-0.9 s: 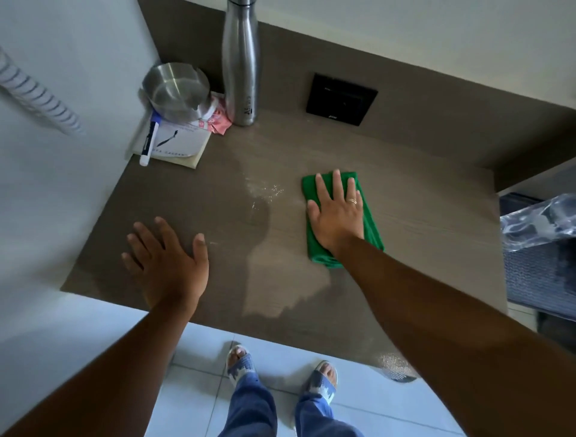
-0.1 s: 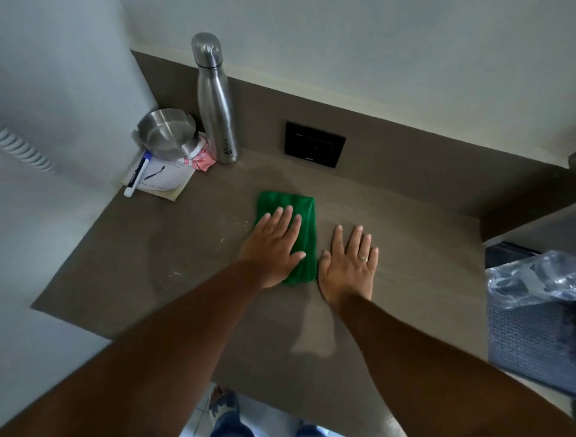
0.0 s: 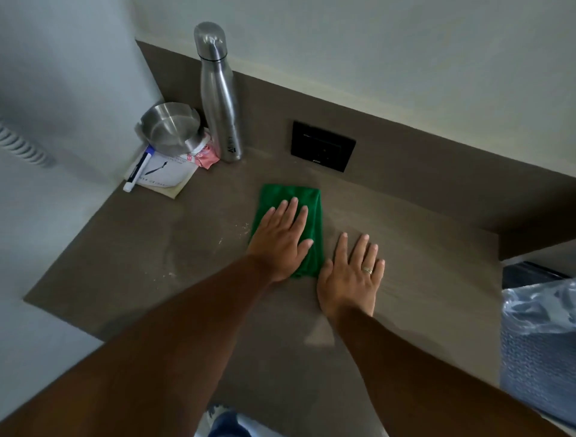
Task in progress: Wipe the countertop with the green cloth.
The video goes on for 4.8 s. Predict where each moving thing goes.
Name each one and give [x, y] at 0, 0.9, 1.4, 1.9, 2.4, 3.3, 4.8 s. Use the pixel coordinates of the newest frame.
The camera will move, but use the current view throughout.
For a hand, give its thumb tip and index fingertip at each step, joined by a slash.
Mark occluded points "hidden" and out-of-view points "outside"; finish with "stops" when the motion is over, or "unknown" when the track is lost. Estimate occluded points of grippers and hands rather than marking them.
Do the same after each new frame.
green cloth: [288, 231] [241, 278] [250, 281] [210, 257] [101, 278] [248, 340] [287, 279]
left hand: [307, 241]/[299, 207] [263, 289]/[252, 251] [272, 296]/[269, 258] [235, 272]/[220, 241] [133, 290]/[104, 261] [253, 353]/[250, 301] [191, 252]/[183, 220]
right hand: [332, 261]/[350, 236] [329, 262]/[349, 237] [329, 260]/[349, 235] [330, 260]/[349, 234] [328, 262]/[348, 235] [329, 262]/[347, 236] [277, 251]/[292, 225]

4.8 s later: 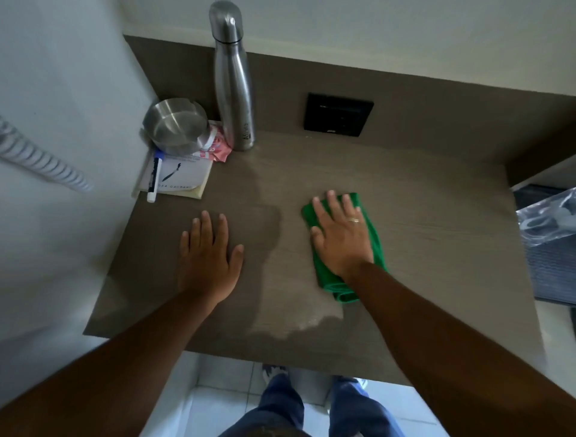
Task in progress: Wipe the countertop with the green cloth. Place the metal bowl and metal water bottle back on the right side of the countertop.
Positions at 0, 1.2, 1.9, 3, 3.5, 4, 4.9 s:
green cloth: [344, 247] [301, 323] outside outside stops
round metal bowl: [176, 125] [176, 125] [176, 125] [176, 125] [176, 125] [177, 125] [452, 164]
metal water bottle: [233, 83] [233, 83] [233, 83] [233, 83] [233, 83] [241, 95] [574, 126]
left hand: [237, 245]/[218, 217] [297, 287]/[279, 272] outside [441, 256]/[427, 250] [162, 152]/[158, 139] [176, 154]/[180, 153] [431, 204]/[445, 203]
right hand: [318, 225]/[324, 198] [321, 343]/[333, 315] outside [559, 281]/[543, 255] [251, 95]/[262, 44] [227, 48]/[234, 6] outside

